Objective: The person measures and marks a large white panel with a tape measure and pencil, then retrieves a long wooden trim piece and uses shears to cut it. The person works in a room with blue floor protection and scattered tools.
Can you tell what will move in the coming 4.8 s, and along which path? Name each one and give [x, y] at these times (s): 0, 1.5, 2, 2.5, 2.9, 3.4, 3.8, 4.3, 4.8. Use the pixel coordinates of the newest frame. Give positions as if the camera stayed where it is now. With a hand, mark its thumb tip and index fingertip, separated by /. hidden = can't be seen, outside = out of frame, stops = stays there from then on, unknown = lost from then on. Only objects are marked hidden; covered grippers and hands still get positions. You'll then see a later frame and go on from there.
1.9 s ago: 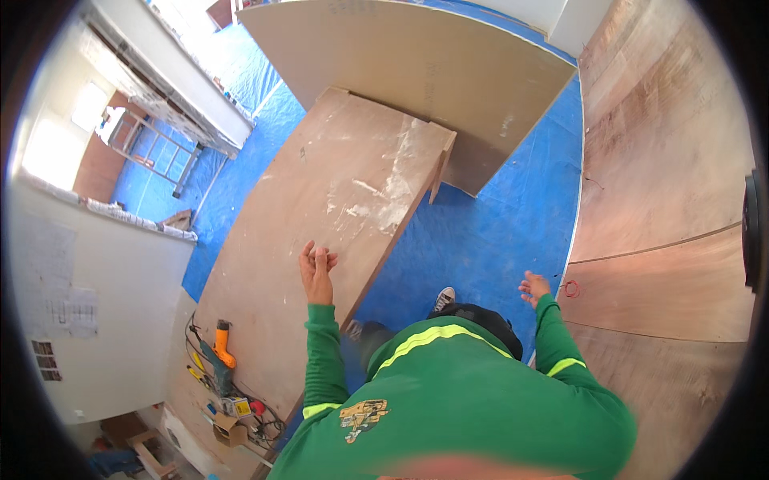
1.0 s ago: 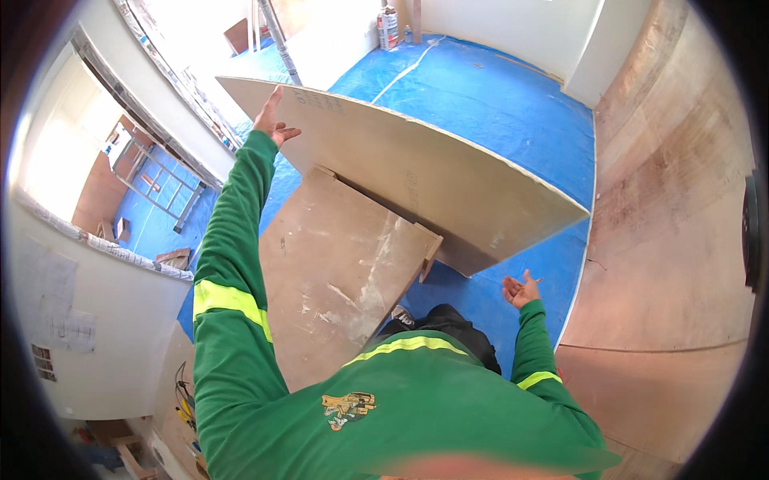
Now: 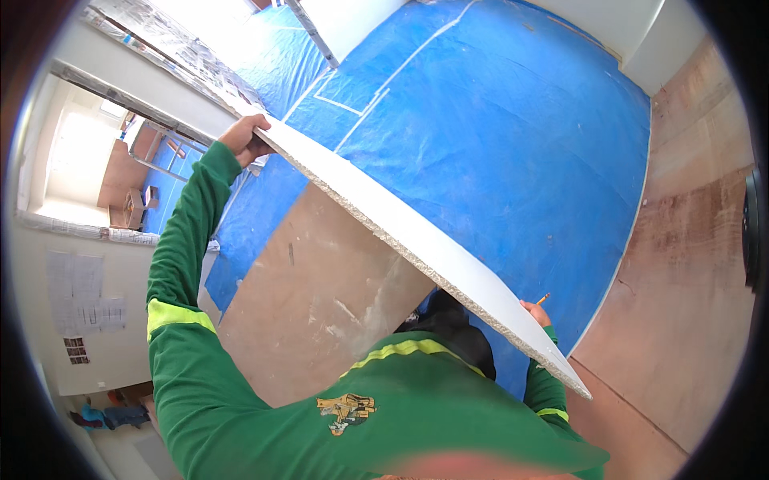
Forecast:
large white panel: [402, 228] [379, 320] [360, 321] [355, 312] [350, 306] [358, 308] stops
red tape measure: [249, 427] [249, 427] [249, 427] [249, 427] [249, 427] [249, 427] [249, 427] [251, 424] [310, 458]
yellow pencil: [542, 300] [519, 415] [467, 432] [440, 422] hidden hidden hidden outside [470, 471]
left hand: [267, 123]/[275, 122] [230, 331]/[235, 324] [242, 358]/[247, 353] [245, 372]/[249, 366] [323, 444]/[318, 435] [311, 442]/[310, 436] [260, 424]/[248, 423] [256, 419]/[248, 416] [299, 448]/[308, 445]
right hand: [520, 300]/[510, 306] [502, 406]/[500, 399] [454, 423]/[459, 416] [427, 415]/[430, 410] [434, 402]/[437, 393] [453, 439]/[453, 438] [447, 472]/[444, 474] outside [473, 467]/[473, 465]

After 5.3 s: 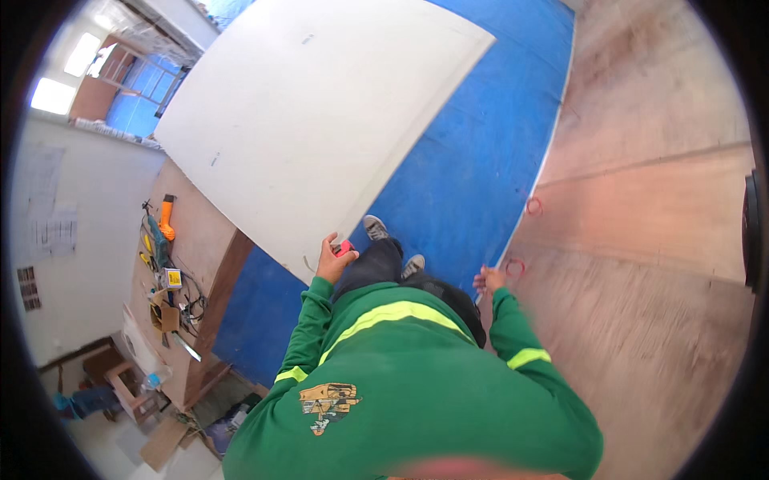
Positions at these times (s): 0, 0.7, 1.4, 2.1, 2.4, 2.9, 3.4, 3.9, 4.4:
red tape measure: [342, 250] [332, 191] [337, 197] [335, 198] [337, 201] [341, 209] [347, 211] stops
yellow pencil: [493, 277] [518, 235] [495, 159] [499, 170] [500, 175] hidden hidden hidden hidden
left hand: [356, 252]/[338, 236] [347, 193]/[339, 193] [353, 202]/[337, 200] [350, 205]/[337, 204] [350, 207]/[335, 204] [354, 214]/[337, 212] [362, 216]/[346, 213] stops
right hand: [481, 266]/[481, 270] [514, 225]/[514, 224] [486, 160]/[488, 162] [496, 193]/[498, 194] [493, 176]/[496, 178] [497, 178]/[500, 180] [494, 171]/[499, 174] [493, 154]/[500, 158] [491, 167]/[498, 169]

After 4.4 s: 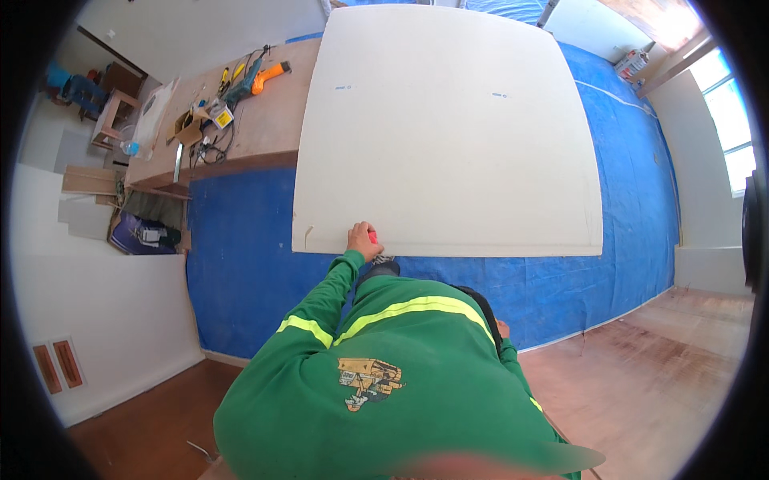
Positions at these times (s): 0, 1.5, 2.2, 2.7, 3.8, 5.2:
red tape measure: [373, 236] hidden hidden hidden hidden [527, 243]
left hand: [379, 247]/[371, 231] [387, 230]/[375, 228] [428, 221]/[416, 218] [425, 212]/[413, 207] [454, 221]/[443, 222] [538, 238]/[523, 244]
right hand: [488, 317]/[490, 324] [438, 357]/[438, 357] [427, 364]/[426, 366] [492, 378]/[488, 378] [597, 303]/[595, 304] [632, 251]/[630, 252]

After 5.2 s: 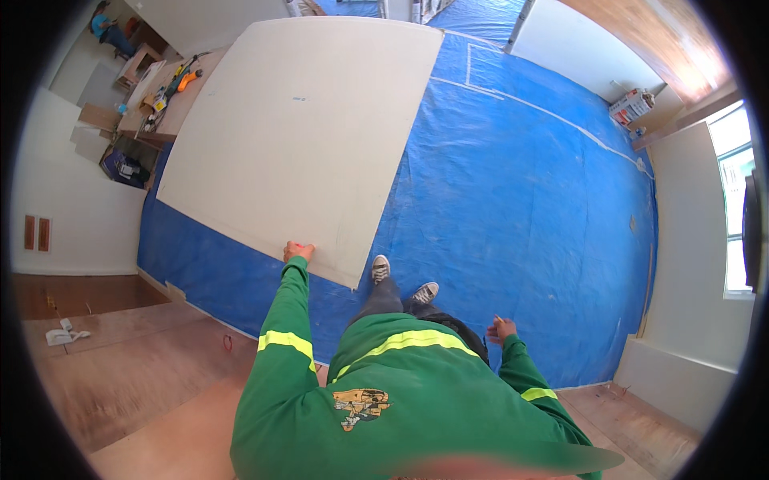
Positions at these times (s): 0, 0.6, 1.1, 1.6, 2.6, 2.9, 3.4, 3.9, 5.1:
red tape measure: [297, 246] [299, 253] [306, 257] [380, 200] [366, 164] [376, 173] [394, 128] [407, 94] [437, 51]
yellow pencil: hidden hidden hidden [377, 171] [365, 155] [374, 174] [387, 126] [405, 95] [434, 47]
left hand: [312, 246]/[297, 246] [312, 254]/[299, 256] [319, 252]/[307, 259] [380, 190]/[380, 199] [357, 168]/[363, 166] [357, 230]/[365, 230] [352, 293]/[359, 300] [344, 268]/[338, 279] [426, 75]/[438, 75]
right hand: [494, 319]/[494, 320] [498, 304]/[504, 307] [477, 173]/[480, 178] [380, 180]/[377, 178] [367, 167]/[363, 166] [380, 179]/[377, 173] [390, 139]/[389, 127] [408, 104]/[407, 95] [434, 56]/[434, 47]

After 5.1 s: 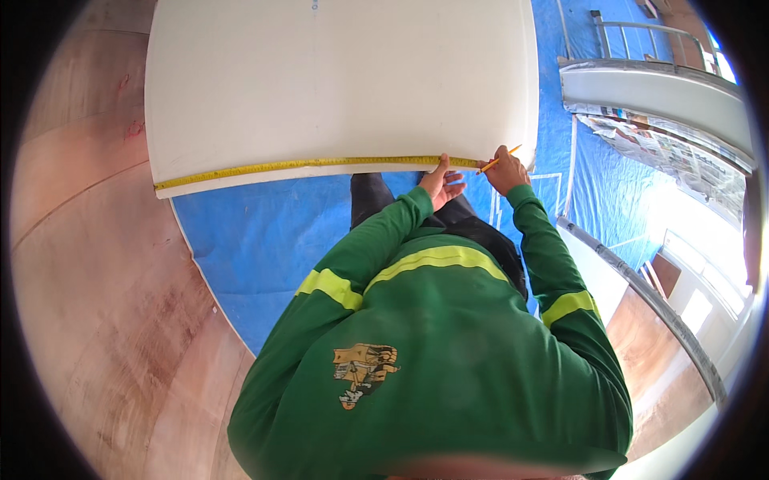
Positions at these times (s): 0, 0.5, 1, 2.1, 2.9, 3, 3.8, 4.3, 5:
red tape measure: [493, 166] [483, 163] hidden [489, 157] [488, 156] [488, 156] [487, 157] [476, 157] [455, 168]
yellow pencil: [499, 160] [494, 157] [500, 174] [422, 171] [419, 171] [419, 172] [434, 171] [488, 159] [460, 174]
left hand: [443, 156]/[456, 169] [457, 155]/[477, 163] [463, 152]/[478, 154] [457, 155]/[470, 157] [453, 162]/[465, 165] [452, 165]/[463, 167] [461, 159]/[471, 163] [466, 158]/[468, 169] [227, 168]/[233, 165]
right hand: [480, 163]/[499, 160] [475, 162]/[495, 157] [473, 168]/[472, 159] [412, 169]/[415, 162] [410, 171]/[412, 161] [410, 171]/[412, 160] [421, 168]/[421, 158] [477, 162]/[480, 152] [444, 174]/[448, 161]

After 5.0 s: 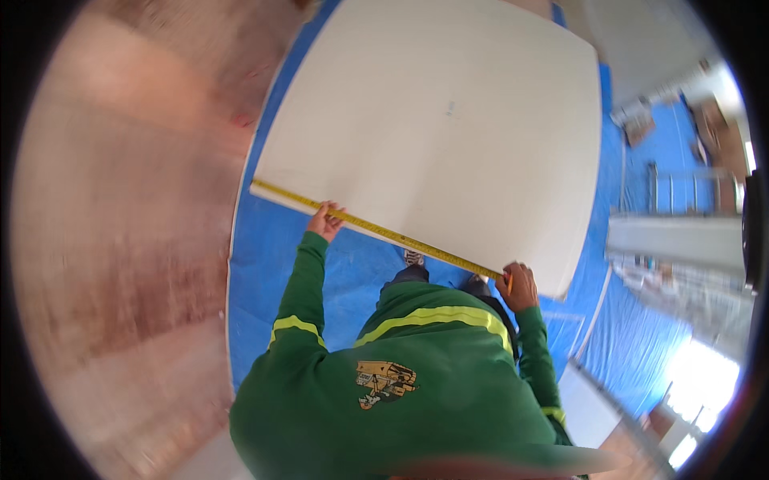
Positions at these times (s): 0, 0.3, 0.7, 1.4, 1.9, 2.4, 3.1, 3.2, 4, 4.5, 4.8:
red tape measure: [506, 278] [455, 258] [506, 280] [572, 366] [557, 211] [501, 173] [512, 196] [518, 202] [538, 153] [540, 80] [545, 82]
yellow pencil: [509, 283] [459, 263] [510, 286] [571, 377] [673, 394] [729, 286] [711, 190] [714, 181] [697, 145] [667, 98] hidden
left hand: [321, 204]/[327, 205] [278, 162]/[281, 162] [485, 241]/[489, 246] [577, 347]/[565, 360] [567, 200]/[560, 201] [509, 183]/[498, 167] [521, 203]/[512, 193] [525, 206]/[515, 199] [546, 153]/[530, 152] [549, 88]/[543, 81] [555, 92]/[547, 81]
right hand: [498, 279]/[504, 271] [460, 263]/[467, 252] [502, 281]/[517, 272] [569, 369]/[581, 366] [672, 401]/[673, 375] [727, 305]/[730, 269] [709, 178]/[702, 174] [712, 169]/[706, 164] [693, 134]/[688, 134] [663, 95]/[660, 96] [654, 170]/[655, 171]

